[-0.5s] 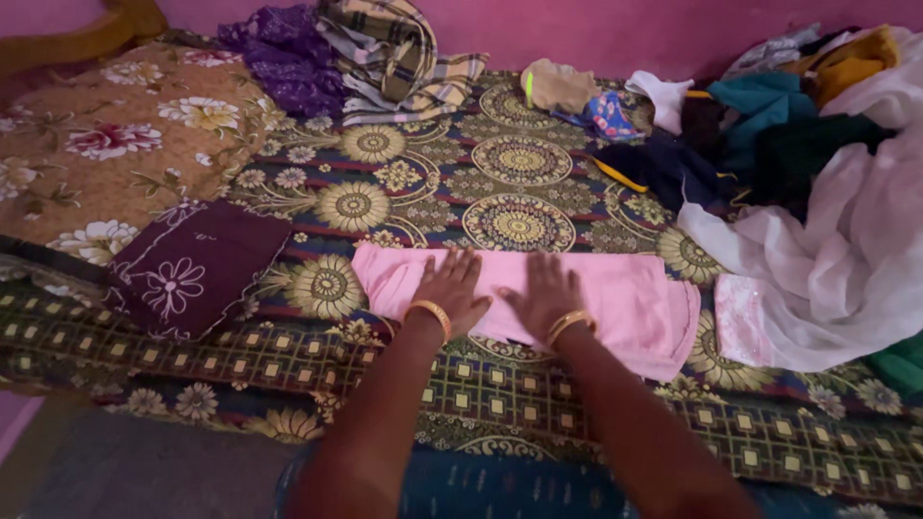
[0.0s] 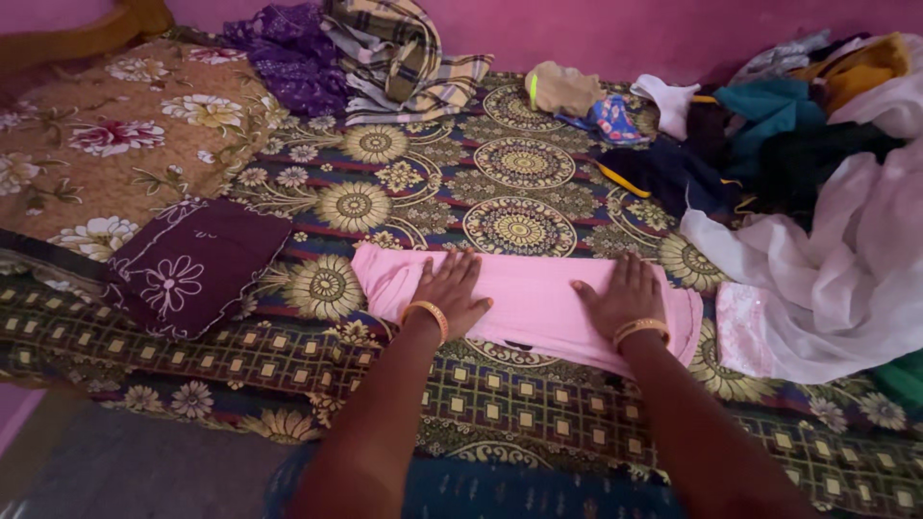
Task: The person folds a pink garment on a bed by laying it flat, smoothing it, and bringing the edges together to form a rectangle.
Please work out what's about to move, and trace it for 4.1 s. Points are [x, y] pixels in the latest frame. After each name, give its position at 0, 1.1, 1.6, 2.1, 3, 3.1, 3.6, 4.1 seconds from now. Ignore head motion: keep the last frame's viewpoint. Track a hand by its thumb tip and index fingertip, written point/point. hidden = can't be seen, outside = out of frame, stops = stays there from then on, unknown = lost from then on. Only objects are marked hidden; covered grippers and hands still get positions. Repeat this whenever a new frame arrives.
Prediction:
left hand: [490, 301]/[475, 255] [496, 288]/[493, 249] [493, 304]/[485, 263] [494, 304]/[484, 263] [518, 299]/[506, 260] [517, 296]/[503, 254] [513, 294]/[496, 253] [482, 303]/[463, 262]
right hand: [575, 283]/[626, 252] [490, 285]/[511, 249] [551, 290]/[590, 253] [609, 293]/[657, 263] [510, 308]/[544, 256] [523, 302]/[560, 254] [592, 302]/[640, 263] [487, 310]/[525, 264]

